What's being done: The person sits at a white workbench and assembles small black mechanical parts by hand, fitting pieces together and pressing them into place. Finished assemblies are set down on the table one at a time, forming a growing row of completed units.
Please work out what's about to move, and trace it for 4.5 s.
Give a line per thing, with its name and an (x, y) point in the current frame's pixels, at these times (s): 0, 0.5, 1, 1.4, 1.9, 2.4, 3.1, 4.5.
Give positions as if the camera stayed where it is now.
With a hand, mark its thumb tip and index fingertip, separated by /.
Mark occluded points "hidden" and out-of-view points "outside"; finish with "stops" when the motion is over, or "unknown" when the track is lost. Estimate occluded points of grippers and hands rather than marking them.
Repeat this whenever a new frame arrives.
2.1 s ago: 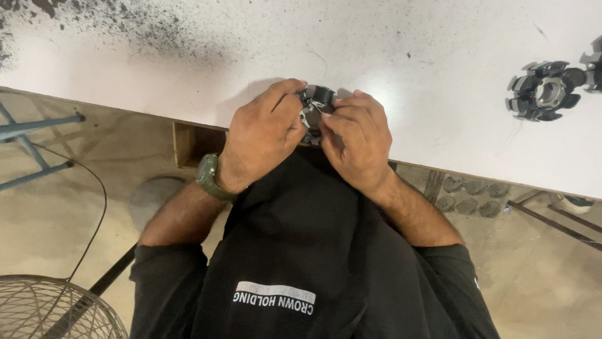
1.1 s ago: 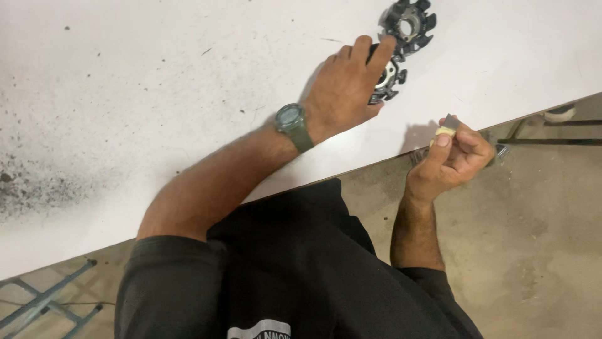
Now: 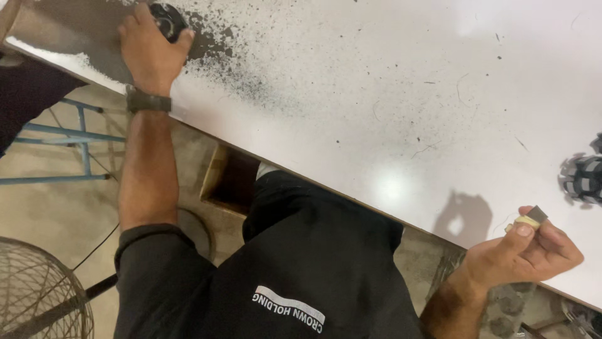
small blade with yellow tape grip: (531, 219) (410, 192) (379, 207) (377, 203) (379, 199) (374, 204) (375, 200) (378, 197)
black stator core with metal hub: (287, 114) (356, 182) (364, 181) stops
right hand: (529, 228)/(542, 231) (410, 201)/(425, 197) (376, 200)/(385, 196) (373, 198)/(382, 193) (372, 191)/(382, 187) (368, 197)/(378, 191) (369, 194)/(378, 187) (372, 191)/(381, 186)

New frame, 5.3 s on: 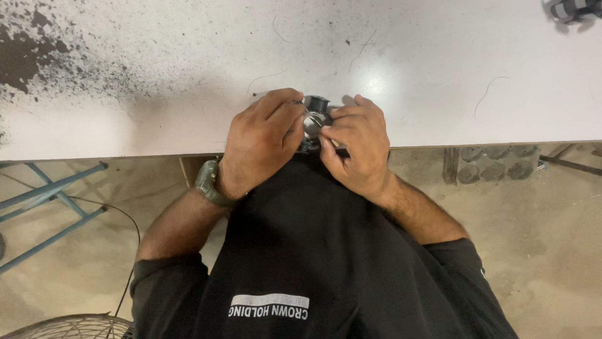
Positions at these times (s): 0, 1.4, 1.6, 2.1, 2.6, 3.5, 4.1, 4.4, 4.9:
small blade with yellow tape grip: (333, 142) (482, 44) (478, 43) (345, 120) (330, 125) (328, 139) (329, 139) (329, 136) (330, 130)
black stator core with metal hub: (311, 123) (452, 56) (452, 55) (425, 64) stops
black stator core with metal hub: hidden (84, 54) (226, 64) (278, 103) (296, 122) (298, 119) (297, 117) (297, 117) (294, 121)
left hand: (298, 116)/(299, 107) (186, 63)/outside (271, 77)/outside (278, 126)/(293, 117) (310, 145)/(299, 116) (300, 124)/(295, 117) (304, 122)/(297, 119) (303, 122)/(298, 119) (289, 110)/(287, 103)
right hand: (322, 134)/(327, 129) (482, 66)/(488, 58) (480, 61)/(487, 51) (350, 125)/(357, 119) (323, 119)/(327, 111) (319, 130)/(322, 123) (320, 132)/(324, 125) (319, 128)/(320, 124) (322, 122)/(326, 118)

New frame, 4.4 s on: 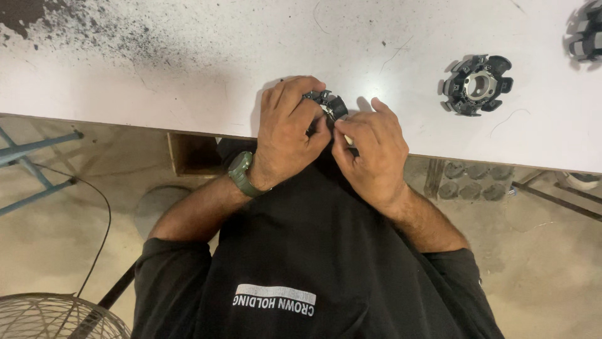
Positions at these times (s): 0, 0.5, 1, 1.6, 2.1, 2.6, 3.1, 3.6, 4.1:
small blade with yellow tape grip: (347, 138) (349, 133) (339, 140) (337, 143) (421, 100) (497, 61) (420, 105) (324, 122) (323, 121)
black stator core with metal hub: (321, 115) (320, 118) (326, 126) (323, 127) (398, 107) (474, 68) (480, 62) stops
black stator core with metal hub: hidden hidden hidden hidden hidden (87, 13) (296, 110) (296, 103) (296, 103)
left hand: (321, 120)/(318, 117) (312, 106)/(312, 99) (311, 116)/(316, 103) (306, 126)/(305, 118) unknown
right hand: (337, 129)/(342, 125) (341, 123)/(348, 120) (331, 134)/(337, 130) (328, 134)/(333, 131) (416, 96)/(424, 98) (498, 80)/(503, 76) (415, 110)/(436, 106) (316, 114)/(318, 106) (316, 114)/(319, 106)

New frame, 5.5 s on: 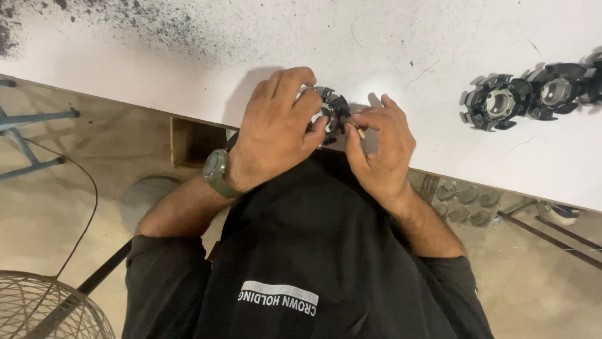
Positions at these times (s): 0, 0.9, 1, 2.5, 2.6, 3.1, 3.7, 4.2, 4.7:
small blade with yellow tape grip: (358, 131) (349, 128) (349, 127) (462, 92) (461, 95) (465, 93) (351, 130) stops
black stator core with metal hub: (322, 116) (305, 120) (306, 120) (448, 92) (444, 94) (437, 87) (440, 92) stops
black stator core with metal hub: hidden hidden hidden outside outside (325, 107) (329, 109) stops
left hand: (319, 120)/(314, 102) (309, 116)/(315, 108) (316, 119)/(321, 108) outside outside (332, 137)/(324, 54) (323, 113)/(320, 105) (332, 114)/(329, 107) (326, 109)/(325, 105)
right hand: (351, 123)/(359, 118) (338, 124)/(346, 117) (338, 123)/(346, 116) (461, 99)/(468, 99) (461, 101)/(469, 102) (456, 101)/(470, 99) (345, 125)/(353, 117) stops

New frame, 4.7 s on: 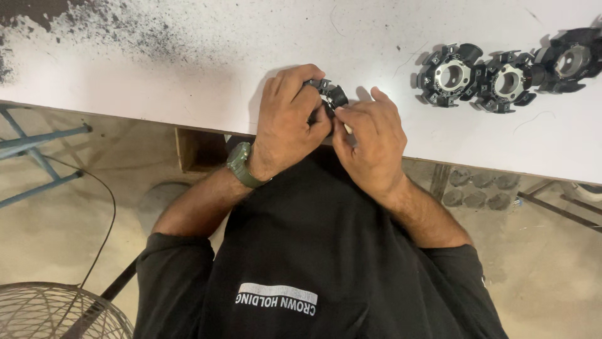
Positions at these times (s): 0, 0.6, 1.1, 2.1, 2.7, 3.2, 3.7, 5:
small blade with yellow tape grip: (344, 124) (352, 117) (348, 118) hidden (514, 147) (561, 83) hidden outside
black stator core with metal hub: (451, 75) (451, 75) (451, 75) (451, 75) (451, 75) (504, 50) (580, 148) hidden
black stator core with metal hub: (321, 105) (319, 107) (318, 114) (321, 115) (444, 72) (481, 81) (593, 117) (550, 97)
left hand: (317, 105)/(316, 102) (319, 101)/(315, 88) (317, 107)/(321, 96) (307, 116)/(310, 102) (455, 108)/(513, 53) (471, 114)/(539, 71) (563, 139)/outside outside
right hand: (337, 117)/(341, 112) (343, 111)/(352, 104) (339, 114)/(344, 107) (328, 118)/(330, 114) (510, 148)/(530, 151) (553, 88)/(571, 84) outside outside

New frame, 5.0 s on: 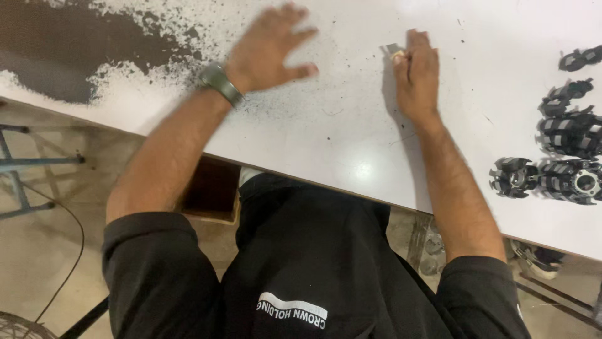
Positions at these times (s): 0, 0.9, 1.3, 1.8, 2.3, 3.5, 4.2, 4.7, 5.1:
small blade with yellow tape grip: (396, 53) (404, 112) (371, 144) (363, 151) (406, 158) (368, 180) (369, 178) (368, 180) (373, 176)
left hand: (346, 69)/(342, 11) (335, 156)/(335, 107) (300, 193)/(290, 158) (211, 151)/(198, 129) unknown
right hand: (385, 11)/outside (404, 106)/(412, 84) (365, 149)/(364, 148) (364, 159)/(365, 156) (404, 164)/(407, 161) (363, 179)/(372, 173) (363, 175)/(371, 169) (362, 173)/(367, 169) (366, 170)/(375, 166)

